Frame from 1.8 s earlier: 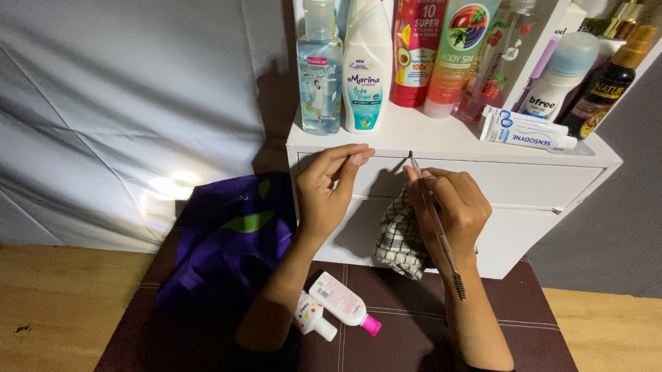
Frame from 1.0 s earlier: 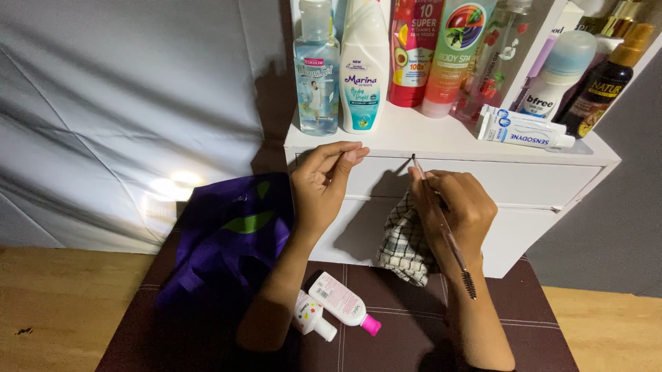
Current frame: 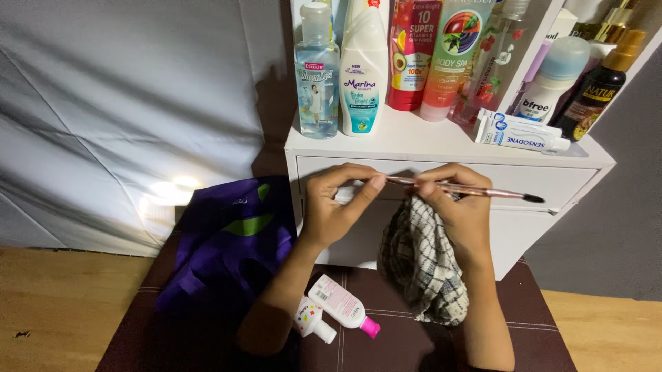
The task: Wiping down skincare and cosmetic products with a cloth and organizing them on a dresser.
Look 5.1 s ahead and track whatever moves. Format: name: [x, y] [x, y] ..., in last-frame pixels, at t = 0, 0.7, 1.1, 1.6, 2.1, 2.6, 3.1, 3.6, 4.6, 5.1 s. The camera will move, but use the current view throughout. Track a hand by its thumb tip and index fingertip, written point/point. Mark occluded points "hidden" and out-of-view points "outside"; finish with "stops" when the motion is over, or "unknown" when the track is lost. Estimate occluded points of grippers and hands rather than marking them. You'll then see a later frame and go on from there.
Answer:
rose-gold eyebrow brush with spoolie: [460, 189] [445, 167] [450, 164] [459, 161] [542, 141] [497, 62] [426, 41] [328, 94] [382, 120] [381, 118]
black-and-white checkered cloth: [426, 258] [441, 248] [443, 246] [495, 240] [552, 230] [555, 231] stops
left hand: [379, 181]/[380, 177] [360, 167]/[368, 166] [368, 168]/[372, 164] [395, 167]/[388, 160] [467, 134]/[464, 133] [412, 87]/[405, 83] [343, 58]/[333, 56] [261, 108]/[255, 105] [365, 153]/[366, 147] [371, 153]/[370, 145]
right hand: [419, 185]/[422, 182] [467, 161]/[457, 158] [470, 158]/[461, 156] [521, 154]/[509, 149] [613, 144]/[594, 139] [609, 147]/[592, 138] [615, 147]/[595, 142] [610, 149]/[590, 145] [614, 150]/[599, 142] [613, 150]/[595, 144]

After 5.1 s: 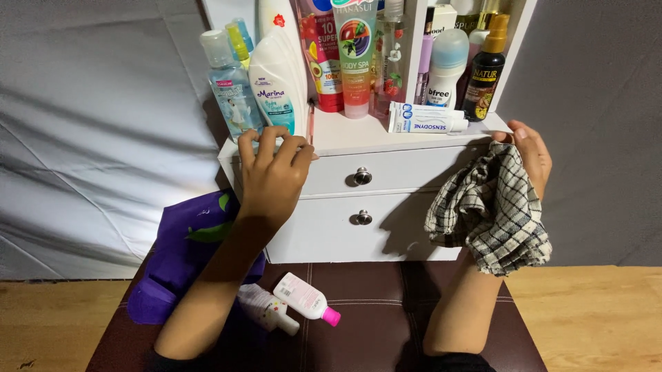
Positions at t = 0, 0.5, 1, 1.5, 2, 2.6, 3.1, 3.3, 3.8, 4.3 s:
black-and-white checkered cloth: [491, 209] [490, 209] [490, 209] [492, 208] [474, 211] [399, 237] [366, 263] [361, 253] [334, 219] [320, 208]
white Soffell bottle with pink cap: [304, 298] [304, 298] [304, 298] [304, 298] [304, 298] [315, 297] [312, 287] [300, 260] [305, 202] [281, 185]
left hand: [308, 158]/[306, 151] [301, 161]/[302, 152] [308, 159]/[304, 152] [295, 174]/[285, 158] [314, 267]/[316, 258] [305, 317]/[320, 297] [315, 312]/[330, 286] [305, 277]/[319, 268] [312, 206]/[333, 198] [290, 189]/[312, 197]
right hand: [522, 128]/[509, 124] [520, 130]/[509, 126] [520, 129]/[507, 125] [523, 130]/[510, 125] [506, 132]/[495, 131] [376, 190]/[379, 185] [349, 254]/[344, 231] [347, 243]/[347, 216] [326, 188]/[352, 182] [312, 215]/[309, 190]

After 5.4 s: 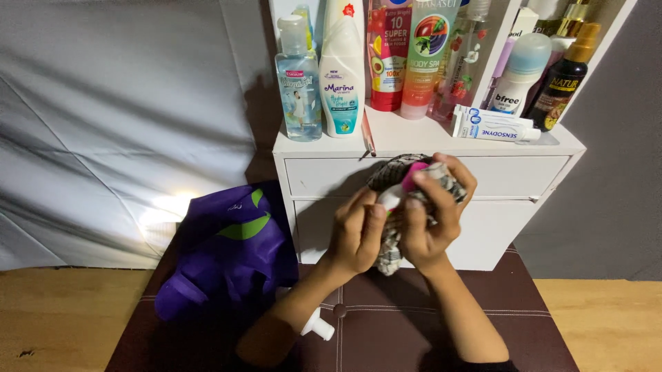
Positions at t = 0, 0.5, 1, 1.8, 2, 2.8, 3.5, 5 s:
black-and-white checkered cloth: [399, 210] [380, 222] [351, 243] [368, 231] [348, 227] [379, 221] [364, 234] [366, 247]
white Soffell bottle with pink cap: [391, 197] [361, 193] [307, 183] [355, 199] [323, 185] [380, 195] [345, 195] [345, 204]
left hand: [375, 203]/[373, 212] [343, 201]/[347, 187] [321, 199]/[332, 184] [340, 211]/[344, 195] [301, 205]/[302, 183] [371, 213]/[365, 204] [335, 212]/[335, 197] [328, 212]/[327, 204]
right hand: [410, 199]/[415, 177] [390, 215]/[405, 175] [338, 234]/[332, 205] [373, 223]/[382, 186] [340, 228]/[338, 198] [398, 207]/[412, 174] [352, 229]/[349, 207] [369, 234]/[369, 208]

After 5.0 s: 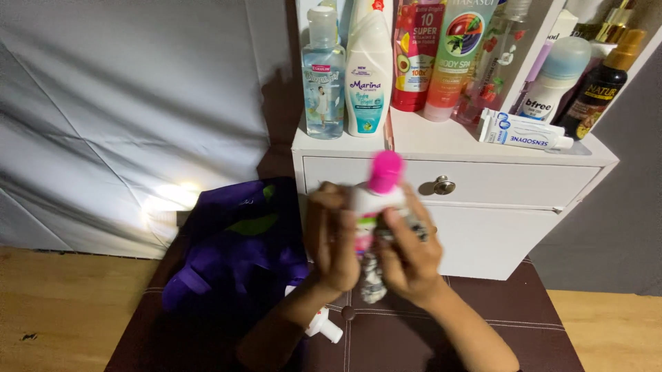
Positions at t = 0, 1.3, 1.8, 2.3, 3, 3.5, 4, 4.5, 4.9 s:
black-and-white checkered cloth: [383, 250] [390, 244] [392, 234] [360, 243] [401, 236] [360, 247] [414, 227] [357, 233] [390, 217]
white Soffell bottle with pink cap: [372, 207] [374, 203] [387, 203] [324, 188] [393, 206] [319, 190] [405, 198] [337, 166] [386, 173]
left hand: [346, 213]/[344, 204] [345, 194]/[351, 189] [371, 199]/[370, 194] [297, 193]/[307, 179] [373, 212]/[378, 200] [290, 196]/[298, 180] [389, 195]/[382, 192] [309, 163]/[318, 164] [364, 165]/[363, 168]
right hand: [385, 236]/[389, 210] [392, 224]/[401, 192] [409, 210]/[434, 170] [352, 220]/[363, 175] [419, 204]/[433, 167] [352, 223]/[360, 179] [431, 192]/[450, 150] [356, 201]/[373, 157] [401, 184]/[424, 143]

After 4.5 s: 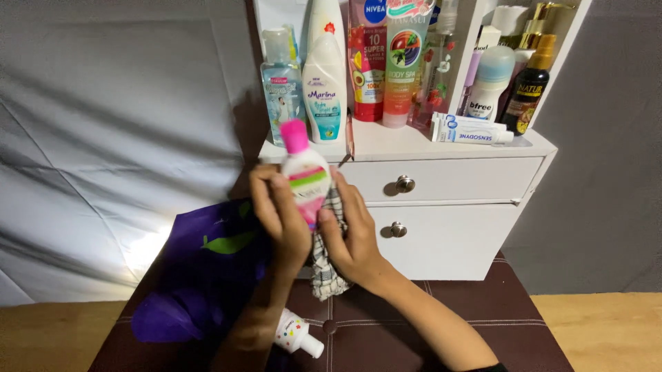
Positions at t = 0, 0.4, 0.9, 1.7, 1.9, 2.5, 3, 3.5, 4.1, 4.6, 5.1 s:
black-and-white checkered cloth: [329, 240] [358, 223] [374, 221] [383, 220] [384, 220] [351, 245] [405, 231] [403, 231] [409, 234] [392, 228] [371, 203]
white Soffell bottle with pink cap: [306, 179] [352, 183] [367, 191] [371, 195] [373, 196] [317, 179] [386, 205] [398, 203] [402, 203] [398, 203] [406, 216]
left hand: [279, 178]/[289, 179] [331, 177]/[332, 180] [359, 191]/[354, 184] [363, 195]/[357, 190] [368, 198]/[361, 193] [290, 177]/[300, 183] [375, 208]/[365, 201] [370, 200]/[385, 185] [379, 210]/[394, 203] [363, 204]/[364, 180] [384, 222]/[382, 192]
right hand: [326, 210]/[338, 168] [366, 192]/[382, 153] [396, 179]/[403, 144] [397, 174]/[405, 139] [402, 169]/[406, 135] [346, 207]/[348, 170] [393, 189]/[403, 158] [421, 180]/[424, 157] [435, 168]/[428, 150] [434, 162]/[433, 145] [408, 178]/[425, 164]

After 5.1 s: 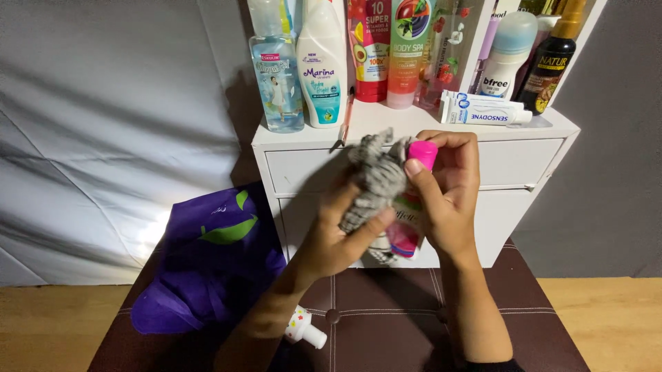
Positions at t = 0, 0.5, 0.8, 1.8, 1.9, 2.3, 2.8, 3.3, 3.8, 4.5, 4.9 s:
black-and-white checkered cloth: [372, 191] [401, 229] [387, 217] [384, 224] [379, 223] [374, 219] [384, 220] [383, 229] [378, 225] [412, 252] [403, 270]
white Soffell bottle with pink cap: [411, 205] [456, 186] [434, 194] [423, 197] [414, 198] [411, 203] [422, 197] [425, 190] [412, 194] [461, 182] [469, 178]
left hand: [387, 212]/[385, 179] [407, 228]/[410, 206] [400, 219]/[402, 195] [392, 222]/[394, 199] [388, 216]/[390, 192] [386, 211]/[386, 187] [386, 233]/[388, 209] [379, 237]/[382, 214] [380, 232]/[376, 213] [397, 254]/[400, 237] [406, 272]/[416, 251]
right hand: [414, 163]/[432, 147] [492, 139]/[493, 144] [459, 149]/[463, 146] [437, 150]/[441, 145] [423, 153]/[428, 150] [408, 159]/[406, 154] [434, 150]/[431, 145] [454, 143]/[448, 140] [436, 150]/[429, 147] [506, 134]/[494, 139] [525, 133]/[515, 125]

